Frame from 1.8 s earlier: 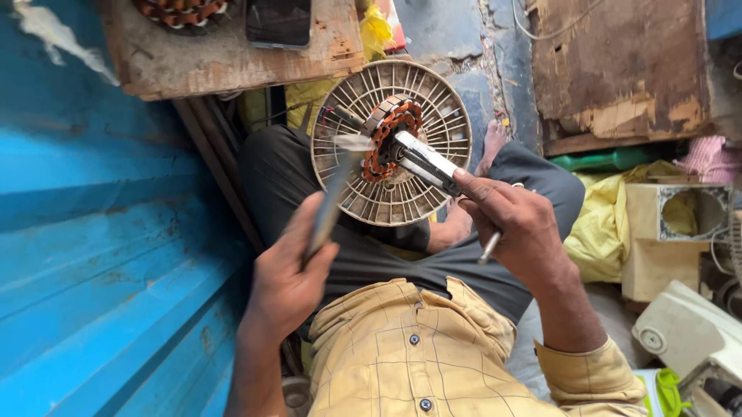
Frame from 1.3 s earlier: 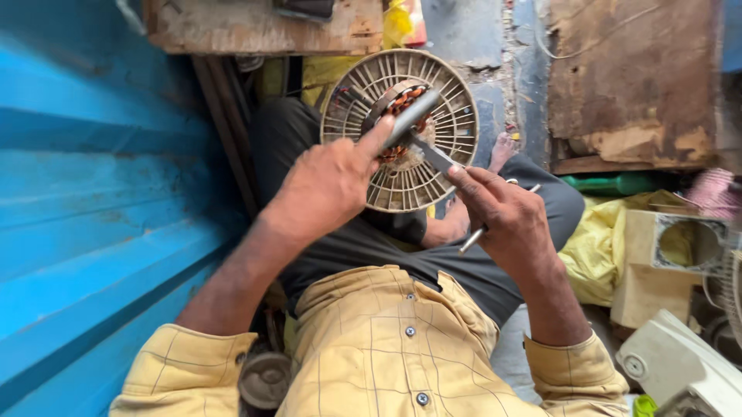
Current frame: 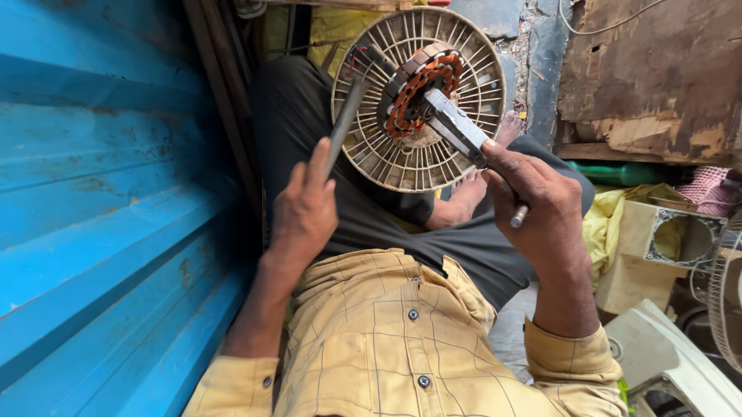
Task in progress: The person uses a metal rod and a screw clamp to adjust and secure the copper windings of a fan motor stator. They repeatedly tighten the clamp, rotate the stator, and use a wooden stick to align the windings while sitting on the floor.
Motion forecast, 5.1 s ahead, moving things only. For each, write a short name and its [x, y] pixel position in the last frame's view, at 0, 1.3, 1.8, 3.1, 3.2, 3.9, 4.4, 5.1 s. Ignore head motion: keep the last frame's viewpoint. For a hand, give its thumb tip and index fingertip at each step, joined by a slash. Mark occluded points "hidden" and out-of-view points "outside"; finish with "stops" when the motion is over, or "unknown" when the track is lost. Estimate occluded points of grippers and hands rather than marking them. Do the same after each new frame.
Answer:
copper-wound stator with shaft: [420, 90] [425, 88] [428, 78] [429, 67] [424, 65] stops
screw clamp puller with T-handle: [470, 139] [502, 172] [501, 159] [500, 143] [501, 137] [506, 137] [509, 135] [507, 130]
left hand: [331, 185]/[323, 140] [494, 140]/[483, 139] [495, 132]/[486, 131] [501, 128]/[498, 109] [497, 117]/[491, 110] [498, 131]/[491, 113] [503, 128]/[494, 114] [505, 135]/[494, 110]
right hand: [490, 174]/[489, 142] [590, 188]/[554, 191] [583, 198]/[614, 167] [558, 163]/[506, 169] [579, 155]/[525, 172] [506, 213]/[530, 150] [519, 165]/[532, 144] [542, 160]/[538, 145]

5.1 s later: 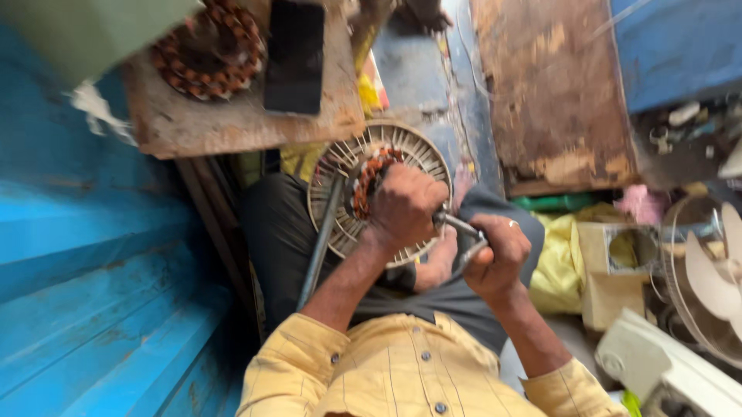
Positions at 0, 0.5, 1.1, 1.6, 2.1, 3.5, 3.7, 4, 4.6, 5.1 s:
copper-wound stator with shaft: [373, 180] [375, 184] [374, 189] [369, 187] [381, 204] [382, 180] [378, 185] [377, 187] [375, 173] [372, 173]
screw clamp puller with T-handle: [448, 219] [450, 232] [448, 233] [442, 232] [441, 231] [445, 232] [451, 236] [456, 239] [448, 226] [449, 218]
left hand: [448, 219]/[434, 205] [442, 213]/[437, 210] [438, 229]/[435, 222] [436, 218]/[441, 209] [424, 254]/[399, 188] [421, 260]/[415, 215] [449, 243]/[445, 210] [442, 230]/[438, 222] [433, 234]/[438, 222] [456, 214]/[440, 207]
right hand: [476, 244]/[473, 224] [478, 252]/[468, 237] [501, 253]/[477, 265] [499, 241]/[483, 260] [524, 236]/[486, 253] [520, 253]/[477, 264] [521, 254]/[479, 264] [513, 254]/[479, 239] [482, 286]/[469, 242] [467, 274]/[470, 219]

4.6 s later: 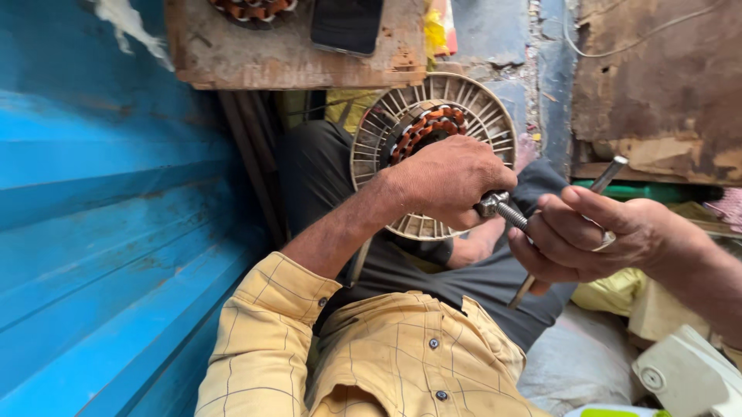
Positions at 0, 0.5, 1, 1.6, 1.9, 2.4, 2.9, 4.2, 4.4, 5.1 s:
grey metal rod: [361, 257] [361, 257] [361, 257] [318, 205] [339, 229] [367, 151] [365, 186] stops
copper-wound stator with shaft: [423, 131] [420, 130] [424, 141] [428, 139] [432, 138] [433, 140] [428, 147] [438, 153] [441, 135] [448, 167]
screw clamp puller with T-handle: [499, 205] [502, 197] [489, 195] [504, 169] [513, 171] [507, 186] [498, 197] [532, 219] [514, 209] [496, 217]
left hand: [478, 211]/[487, 198] [511, 192]/[494, 181] [360, 168]/[352, 169] [325, 233]/[311, 209] [340, 250]/[329, 225] [365, 193]/[352, 158] [380, 196]/[357, 146] [516, 196]/[517, 183] [481, 238]/[472, 170] [329, 186]/[316, 173]
right hand: [524, 279]/[520, 228] [511, 266]/[529, 202] [513, 248]/[533, 211] [578, 214]/[570, 180] [594, 205]/[572, 183] [582, 230]/[558, 205] [562, 257]/[547, 219] [619, 257]/[555, 231] [600, 262]/[545, 234] [545, 295]/[544, 228]

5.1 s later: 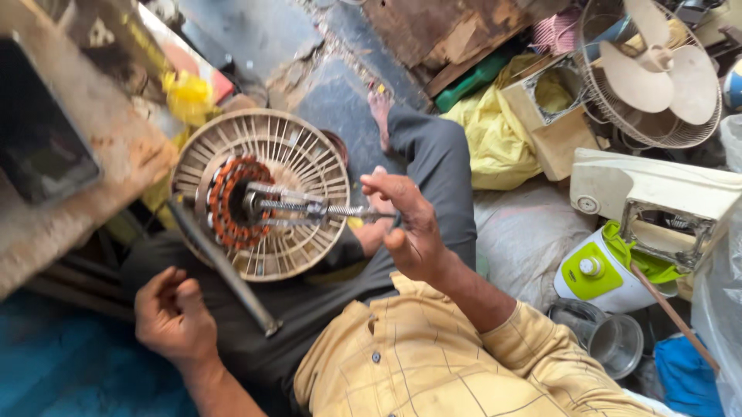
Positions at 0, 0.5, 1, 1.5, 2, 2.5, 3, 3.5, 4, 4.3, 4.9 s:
grey metal rod: [223, 266] [223, 266] [227, 258] [223, 252] [211, 260] [205, 264] [182, 301] [102, 245] [113, 226] stops
copper-wound stator with shaft: [235, 203] [245, 214] [290, 221] [318, 188] [348, 162] [297, 178] [300, 175] [301, 178] [317, 174] [315, 172] [308, 178]
screw clamp puller with T-handle: [315, 207] [324, 216] [341, 223] [375, 234] [387, 232] [349, 241] [352, 239] [351, 240] [367, 239] [364, 238] [356, 247]
left hand: [191, 280]/[176, 275] [172, 277]/[168, 272] [263, 244]/[211, 229] [244, 222]/[205, 217] [232, 218]/[201, 215] [236, 217]/[195, 209] [194, 244]/[184, 226] [166, 124]/[138, 104] [182, 164]/[171, 156] [205, 157]/[201, 156] [109, 262]/[114, 255]
right hand: [391, 241]/[369, 181] [363, 204]/[364, 180] [330, 234]/[329, 211] [332, 211]/[321, 200] [348, 192]/[340, 178] [311, 205]/[308, 215] [314, 198]/[306, 199] [317, 200]/[309, 203] [334, 191]/[317, 202] [329, 189]/[315, 198] [320, 195]/[306, 204]

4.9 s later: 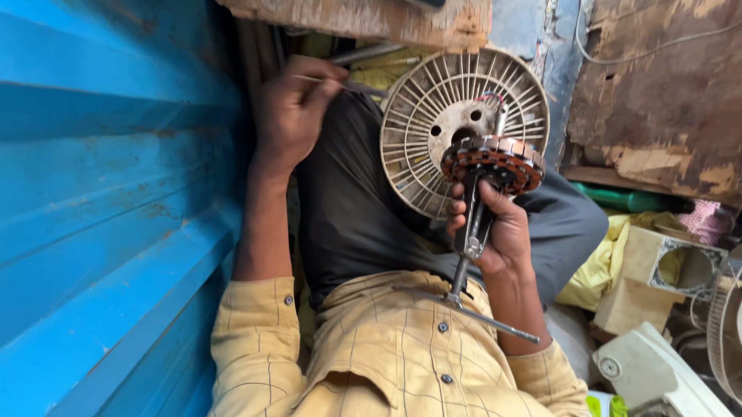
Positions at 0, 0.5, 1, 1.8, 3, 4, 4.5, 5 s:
copper-wound stator with shaft: [492, 163] [484, 156] [485, 159] [479, 153] [451, 187] [462, 159] [488, 143] [497, 161]
screw clamp puller with T-handle: [471, 246] [462, 244] [463, 247] [446, 239] [441, 261] [495, 228] [525, 229] [538, 226]
left hand: [336, 85]/[335, 82] [372, 99]/[369, 103] [388, 59]/[392, 43] [451, 241]/[427, 197] [465, 255]/[466, 250] [484, 175]/[501, 190] [519, 204]/[531, 190] [540, 204]/[535, 183]
right hand: [488, 184]/[464, 178] [466, 186]/[456, 181] [470, 191]/[458, 182] [499, 178]/[452, 163] [495, 271]/[481, 238] [545, 285]/[502, 252] [606, 248]/[547, 261] [625, 314]/[566, 213]

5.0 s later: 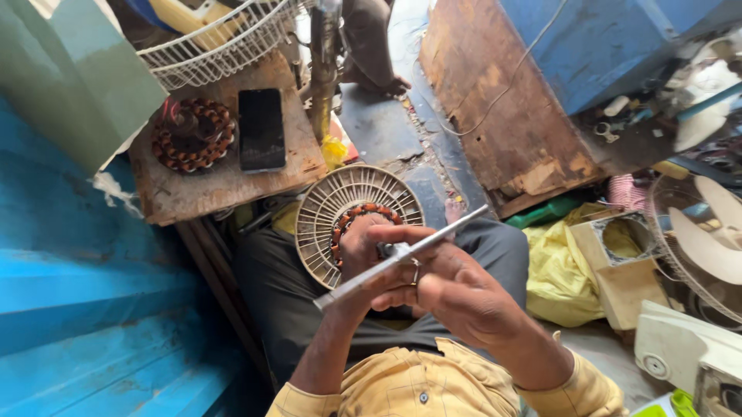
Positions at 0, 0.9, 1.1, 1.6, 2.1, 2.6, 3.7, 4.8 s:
copper-wound stator with shaft: [365, 229] [353, 238] [371, 261] [366, 246] [367, 247] [363, 251] [369, 249] [376, 229]
screw clamp puller with T-handle: [397, 255] [386, 242] [356, 239] [339, 207] [340, 212] [330, 225] [340, 235] [349, 188]
left hand: [412, 242]/[398, 230] [401, 250]/[385, 247] [389, 244]/[377, 241] [371, 212]/[367, 211] [372, 209]/[370, 211] [358, 223]/[358, 219] [380, 231]/[370, 233] [379, 193]/[379, 194]
right hand: [437, 276]/[386, 237] [459, 245]/[472, 184] outside/[702, 12] [597, 189]/[635, 67] [594, 202]/[640, 81] [510, 139]/[621, 64] [581, 59]/[706, 5] [484, 285]/[464, 259]

